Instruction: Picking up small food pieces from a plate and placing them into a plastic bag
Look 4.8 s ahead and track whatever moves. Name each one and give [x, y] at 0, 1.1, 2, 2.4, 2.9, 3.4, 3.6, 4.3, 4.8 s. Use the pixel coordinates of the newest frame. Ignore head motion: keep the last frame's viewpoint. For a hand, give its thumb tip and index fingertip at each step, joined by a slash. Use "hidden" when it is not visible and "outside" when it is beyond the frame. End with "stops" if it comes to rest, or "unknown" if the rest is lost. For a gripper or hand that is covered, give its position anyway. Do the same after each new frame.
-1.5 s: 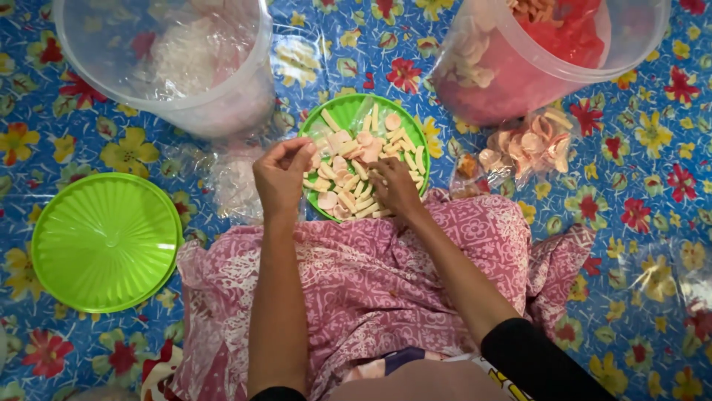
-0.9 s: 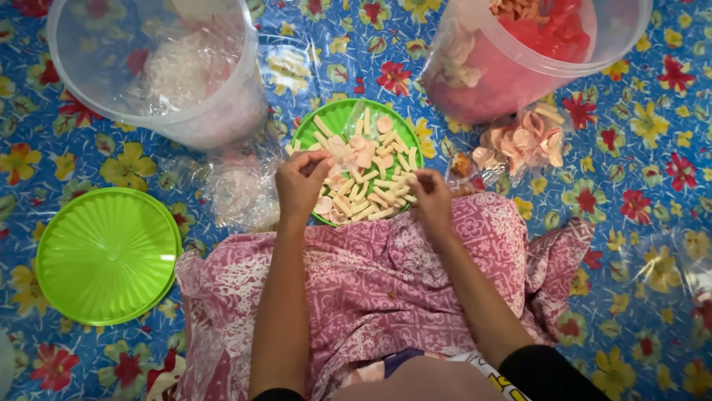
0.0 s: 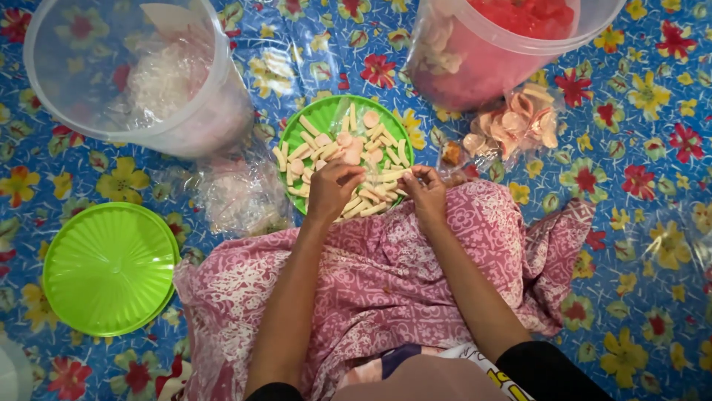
small clear plastic bag: [374, 178] [374, 187] [377, 189] [377, 187] [346, 147] [343, 143] [344, 143] [360, 163] [369, 169]
left hand: [366, 177]/[364, 169] [374, 189]/[375, 174] [373, 192]/[376, 176] [370, 190]/[375, 176] [335, 154]/[332, 144] [333, 149]/[328, 138] [334, 152]/[329, 140] [350, 174]/[351, 161] [354, 179]/[358, 165]
right hand: [406, 174]/[411, 169] [383, 184]/[386, 179] [385, 190]/[394, 170] [389, 186]/[398, 167] [390, 182]/[395, 168] [349, 185]/[351, 170] [350, 185]/[351, 172] [404, 179]/[408, 169] [394, 186]/[399, 173]

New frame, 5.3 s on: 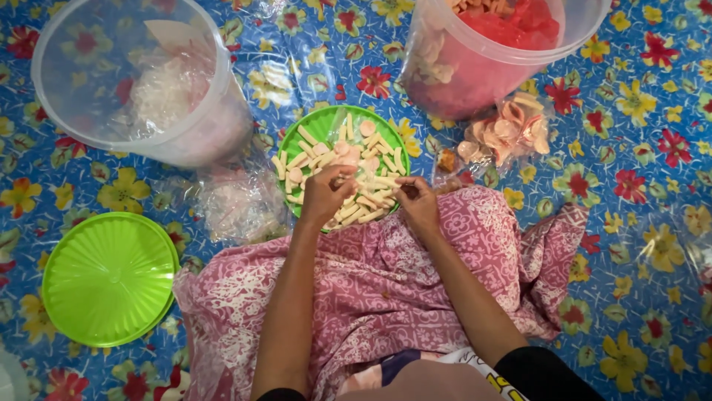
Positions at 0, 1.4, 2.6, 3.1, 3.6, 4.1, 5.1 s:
small clear plastic bag: [368, 174] [373, 190] [376, 190] [375, 192] [359, 162] [355, 160] [367, 181]
left hand: [352, 182]/[355, 168] [373, 198]/[374, 172] [364, 189]/[366, 161] [368, 189]/[374, 172] [347, 167]/[349, 158] [346, 166]/[346, 158] [352, 182]/[358, 171]
right hand: [392, 191]/[397, 179] [382, 188]/[383, 179] [384, 195]/[398, 177] [385, 190]/[396, 166] [391, 181]/[396, 167] [374, 204]/[377, 198] [387, 189]/[389, 184]

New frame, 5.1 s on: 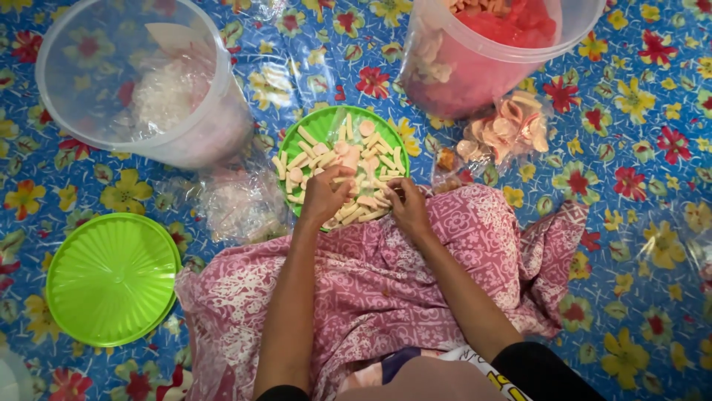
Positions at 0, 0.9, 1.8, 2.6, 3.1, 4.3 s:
small clear plastic bag: [366, 180] [368, 193] [372, 195] [370, 193] [368, 201] [362, 206]
left hand: [351, 181]/[357, 171] [362, 197]/[358, 179] [371, 200]/[371, 178] [366, 199]/[367, 175] [368, 205]/[366, 192] [367, 183]/[362, 187]
right hand: [387, 189]/[388, 183] [379, 190]/[381, 183] [382, 186]/[385, 182] [377, 195]/[390, 172] [378, 199]/[389, 175] [371, 195]/[375, 199]

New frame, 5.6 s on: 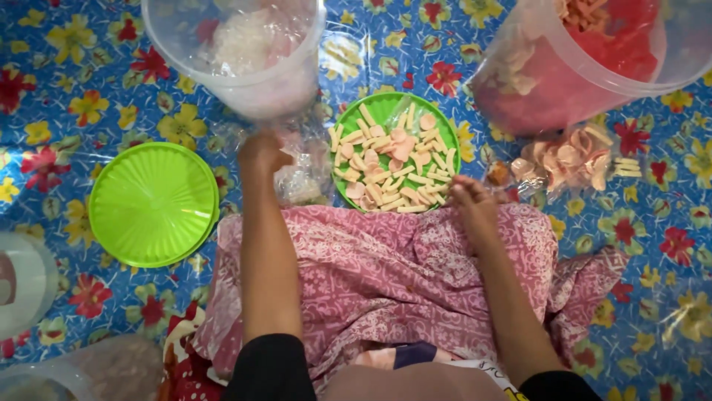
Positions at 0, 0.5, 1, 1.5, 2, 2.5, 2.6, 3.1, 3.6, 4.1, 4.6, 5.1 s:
small clear plastic bag: hidden [327, 151] [416, 189] [416, 190] [413, 186] [423, 190] [425, 192] [423, 192] [426, 193] [427, 187] [423, 186] [420, 194]
left hand: [296, 161]/[277, 140] [320, 140]/[319, 137] [404, 181]/[403, 169] [415, 182]/[403, 171] [403, 163]/[403, 161] [417, 170]/[417, 167] [425, 187]/[427, 180] [426, 205]/[425, 200] [420, 193]/[416, 192] [430, 194]/[426, 190] [413, 188]/[421, 175] [419, 198]/[422, 188]
right hand: [454, 191]/[456, 181] [440, 190]/[439, 178] [433, 197]/[429, 192] [427, 193]/[429, 192] [428, 191]/[428, 190] [430, 190]/[431, 193] [428, 191]/[429, 194] [425, 196]/[426, 199] [429, 193]/[432, 195] [432, 195]/[428, 195] [433, 199]/[430, 190] [428, 201]/[424, 189]

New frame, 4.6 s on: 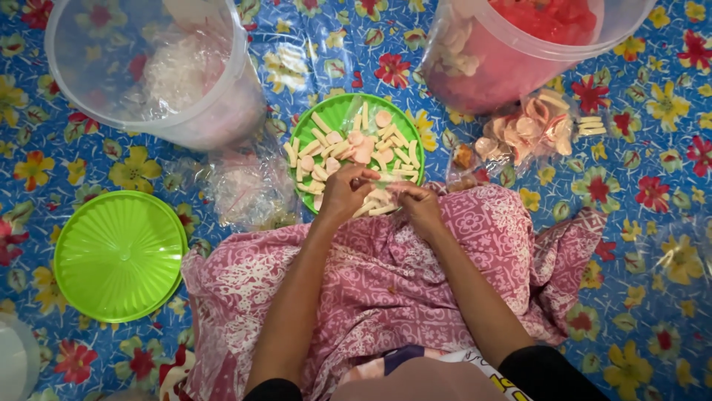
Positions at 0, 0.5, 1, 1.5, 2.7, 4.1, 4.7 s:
small clear plastic bag: [384, 187] [381, 196] [311, 143] [295, 130] [308, 133] [355, 159] [358, 160]
left hand: [374, 190]/[378, 177] [381, 200]/[382, 190] [301, 149]/[293, 144] [288, 138]/[278, 133] [297, 139]/[289, 134] [342, 172]/[340, 162] [356, 179]/[351, 159]
right hand: [397, 197]/[391, 189] [391, 201]/[384, 190] [345, 216]/[334, 209] [341, 191]/[340, 177] [365, 153]/[362, 148] [372, 165]/[373, 157] [368, 161]/[370, 154]

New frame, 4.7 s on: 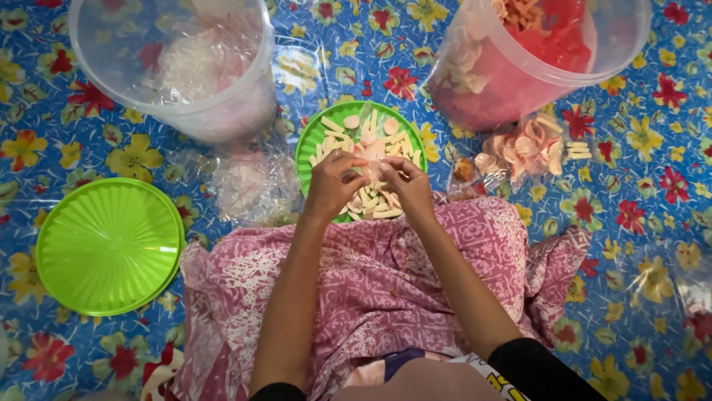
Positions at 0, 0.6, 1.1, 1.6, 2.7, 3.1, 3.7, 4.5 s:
small clear plastic bag: [374, 165] [373, 148] [368, 145] [374, 154] [377, 163] [377, 156] [363, 143] [364, 150]
left hand: [371, 183]/[369, 163] [365, 163]/[363, 145] [355, 158]/[352, 142] [364, 166]/[362, 148] [372, 176]/[371, 153] [372, 171]/[372, 145] [351, 151]/[347, 131] [351, 161]/[348, 141]
right hand: [383, 167]/[384, 161] [386, 149]/[388, 146] [352, 197]/[350, 182] [390, 161]/[396, 158] [391, 157]/[389, 158] [383, 164]/[389, 158] [365, 192]/[363, 181] [362, 207]/[359, 203]

